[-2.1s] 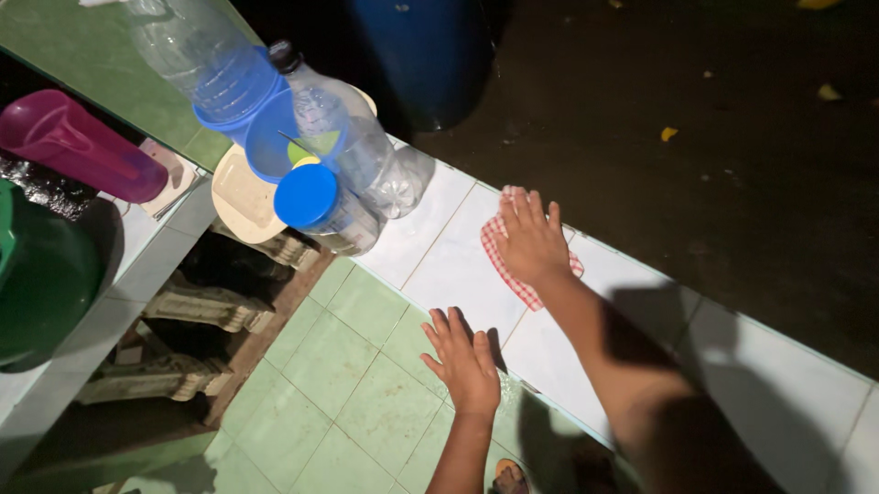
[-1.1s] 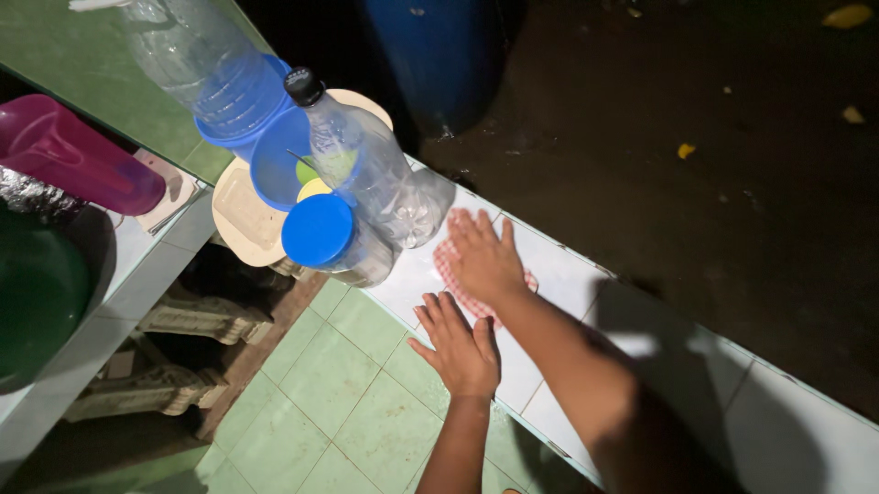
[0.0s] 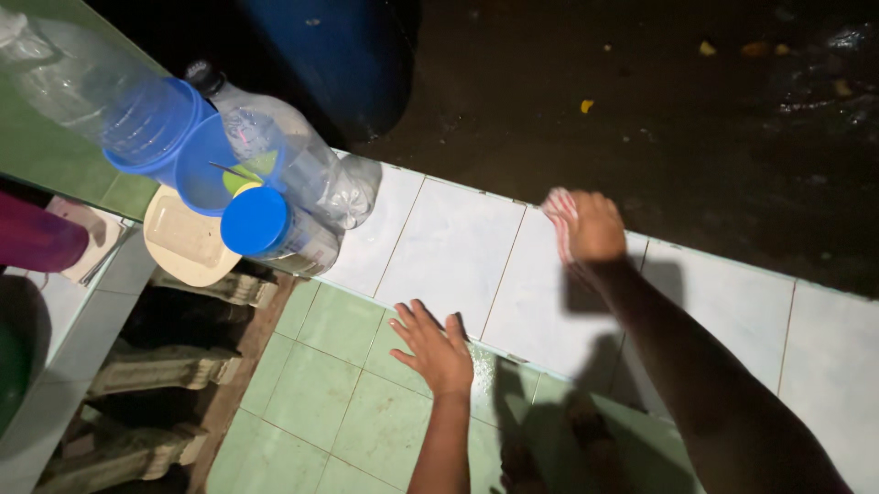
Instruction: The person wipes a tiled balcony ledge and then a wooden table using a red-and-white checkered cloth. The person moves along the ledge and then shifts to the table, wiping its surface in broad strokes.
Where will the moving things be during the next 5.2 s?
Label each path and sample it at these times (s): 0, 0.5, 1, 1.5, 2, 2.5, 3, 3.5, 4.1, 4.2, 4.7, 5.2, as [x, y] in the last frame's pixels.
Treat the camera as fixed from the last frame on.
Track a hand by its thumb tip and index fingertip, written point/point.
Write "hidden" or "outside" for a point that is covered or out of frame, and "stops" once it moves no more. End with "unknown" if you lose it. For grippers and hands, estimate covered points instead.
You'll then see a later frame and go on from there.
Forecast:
red-and-white checkered cloth: [563, 222] [484, 247] [489, 300] [550, 329] [833, 338] [784, 375] [800, 402] [727, 399] [733, 412] [724, 396] [777, 421] [717, 372]
left hand: [452, 316]/[412, 302] [412, 332]/[376, 317] [448, 342]/[410, 321] [542, 363]/[503, 333] [685, 407]/[647, 366] [805, 426]/[770, 374] [829, 389]/[793, 340] [745, 406]/[719, 353] [741, 435]/[749, 383] [725, 437]/[726, 373] [781, 453]/[813, 408] [719, 400]/[766, 394]
right hand: [566, 208]/[569, 191] [464, 229]/[479, 191] [469, 289]/[461, 266] [535, 333]/[536, 290] [829, 324]/[857, 287] [850, 368]/[842, 338] outside outside outside outside outside [630, 481]/[660, 461]

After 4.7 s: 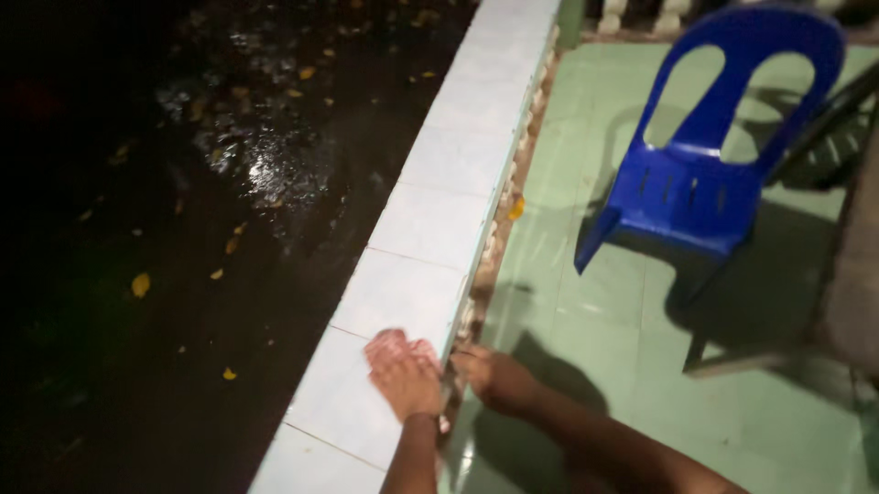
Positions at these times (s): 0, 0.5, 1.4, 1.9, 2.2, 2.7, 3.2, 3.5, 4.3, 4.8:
red-and-white checkered cloth: [402, 357] [383, 378] [399, 349] [423, 324] [414, 318] [424, 276] [421, 360] [455, 476] outside outside
left hand: [423, 355]/[392, 338] [400, 381]/[398, 349] [414, 362]/[414, 321] [435, 340]/[436, 311] [419, 313]/[417, 290] [439, 284]/[437, 253] [433, 364]/[437, 337] [465, 425]/[482, 418] [779, 428]/[794, 419] [876, 365]/[856, 324]
right hand: [471, 380]/[469, 378] [443, 472]/[430, 441] [430, 464]/[429, 441] outside/[457, 477] [450, 475]/[450, 451] [447, 417]/[442, 386] [412, 438]/[407, 407] [448, 458]/[445, 432] [801, 471]/[778, 456] outside

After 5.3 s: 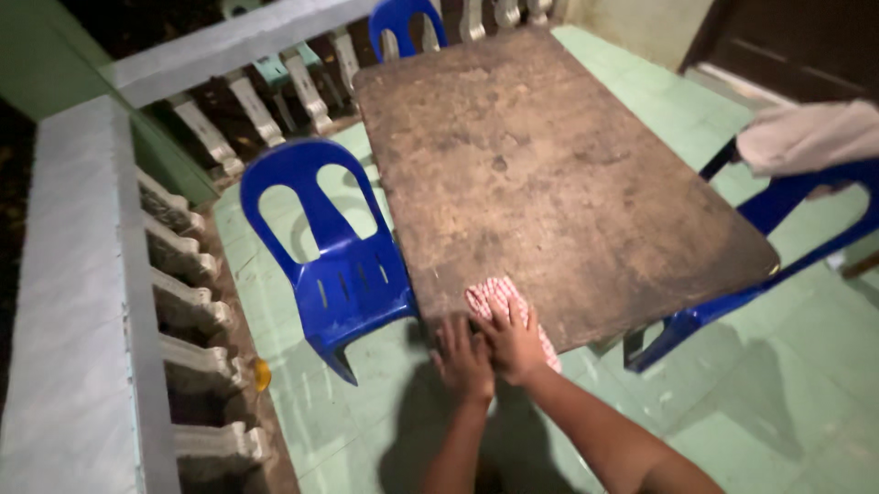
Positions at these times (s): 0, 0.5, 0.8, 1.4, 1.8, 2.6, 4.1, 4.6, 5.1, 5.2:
red-and-white checkered cloth: [505, 313] [571, 250] [575, 257] [655, 250] [659, 252] [602, 280] [664, 226] [558, 260] [535, 206] [527, 187]
left hand: [481, 339]/[461, 321] [503, 285]/[486, 262] [529, 274]/[511, 251] [576, 302]/[540, 280] [573, 323]/[535, 298] [546, 336]/[535, 299] [586, 301]/[541, 266] [520, 289]/[518, 257] [490, 214]/[481, 183] [480, 199]/[474, 168]
right hand: [479, 345]/[474, 314] [539, 261]/[545, 238] [542, 269]/[549, 243] [644, 268]/[633, 246] [631, 271]/[636, 241] [633, 319]/[596, 296] [644, 257]/[653, 226] [548, 256]/[558, 230] [529, 196]/[550, 176] [521, 178]/[545, 160]

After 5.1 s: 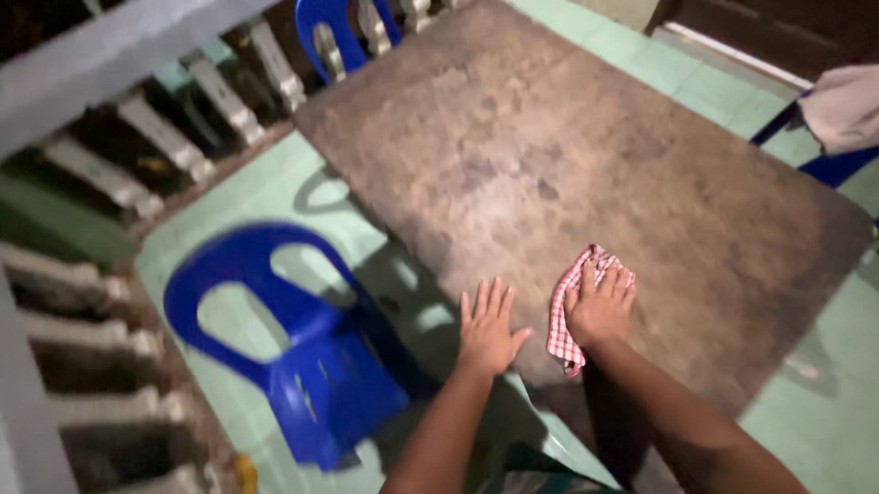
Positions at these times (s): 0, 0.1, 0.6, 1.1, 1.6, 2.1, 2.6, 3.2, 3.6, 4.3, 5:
red-and-white checkered cloth: [580, 305] [562, 274] [533, 245] [548, 249] [501, 203] [427, 186] [481, 198] [482, 194] [377, 147] [434, 80] [507, 106]
left hand: [529, 332]/[509, 286] [513, 312]/[494, 265] [473, 238]/[457, 197] [431, 216]/[426, 181] [398, 180]/[390, 151] [385, 164]/[376, 137] [368, 174]/[357, 152] [343, 162]/[329, 143] [341, 123]/[325, 102] [368, 59]/[358, 41] [379, 65]/[374, 51]
right hand: [570, 291]/[592, 261] [553, 263]/[579, 236] [519, 245]/[541, 218] [561, 226]/[576, 223] [528, 178]/[522, 171] [446, 147]/[444, 155] [479, 203]/[500, 175] [470, 197]/[500, 171] [357, 133]/[364, 121] [428, 73]/[433, 72] [497, 112]/[519, 92]

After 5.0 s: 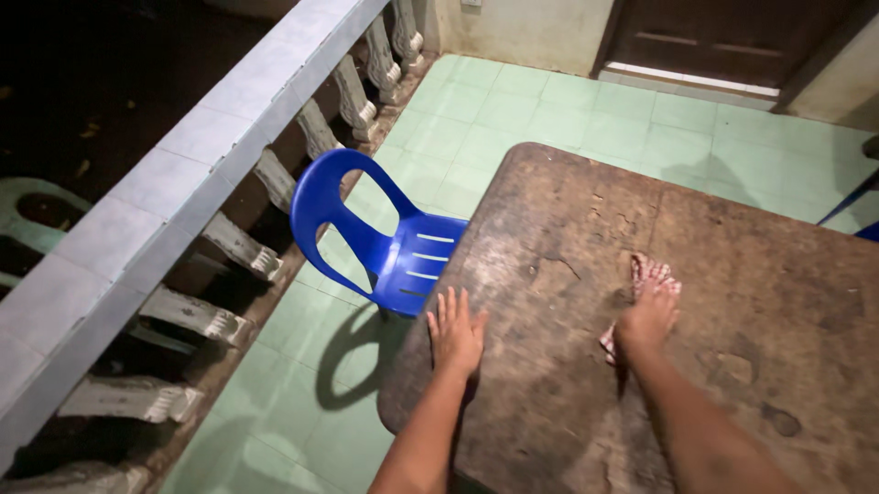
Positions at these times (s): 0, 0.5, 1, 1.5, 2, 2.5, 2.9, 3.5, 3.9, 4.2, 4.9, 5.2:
red-and-white checkered cloth: [643, 295] [449, 262] [569, 262] [574, 234] [531, 211] [494, 223] [496, 211] [501, 180] [470, 192] [398, 221] [338, 227] [329, 229]
blue plastic chair: [380, 244] [380, 244] [380, 244] [380, 244] [380, 244] [380, 244] [380, 244] [380, 244] [380, 244] [380, 244] [365, 220] [348, 234]
left hand: [485, 314]/[462, 290] [438, 280]/[416, 256] [476, 273]/[463, 245] [483, 259]/[468, 224] [467, 253]/[447, 234] [471, 257]/[453, 256] [469, 244]/[452, 245] [476, 219]/[462, 221] [439, 216]/[441, 217] [364, 201]/[365, 198] [301, 201]/[304, 164] [281, 221]/[281, 188]
right hand: [633, 306]/[652, 275] [443, 262]/[440, 247] [544, 266]/[577, 247] [546, 231]/[575, 212] [518, 199]/[524, 193] [484, 243]/[482, 216] [485, 235]/[485, 207] [487, 206]/[492, 179] [455, 211]/[459, 186] [406, 214]/[405, 190] [348, 214]/[346, 194] [338, 210]/[336, 191]

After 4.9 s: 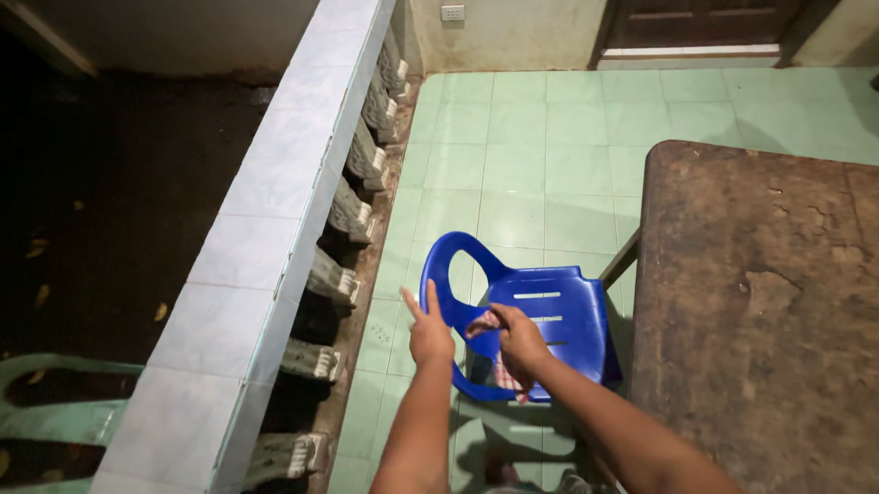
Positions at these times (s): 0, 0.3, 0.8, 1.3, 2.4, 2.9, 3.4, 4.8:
red-and-white checkered cloth: [500, 350] [491, 357] [488, 357] [707, 313] [815, 322] [793, 315] [776, 314] [816, 323]
blue plastic chair: [511, 324] [486, 342] [393, 420] [418, 409] stops
left hand: [440, 328]/[429, 281] [411, 356]/[399, 314] [341, 408]/[308, 383] [562, 317]/[541, 292] [643, 303]/[608, 302] [620, 301]/[588, 301] [611, 310]/[581, 309] [648, 311]/[614, 285]
right hand: [507, 331]/[493, 305] [495, 329]/[480, 305] [497, 336]/[480, 309] [739, 289]/[733, 255] [794, 332]/[820, 306] [772, 329]/[800, 301] [762, 332]/[785, 293] [819, 357]/[814, 317]

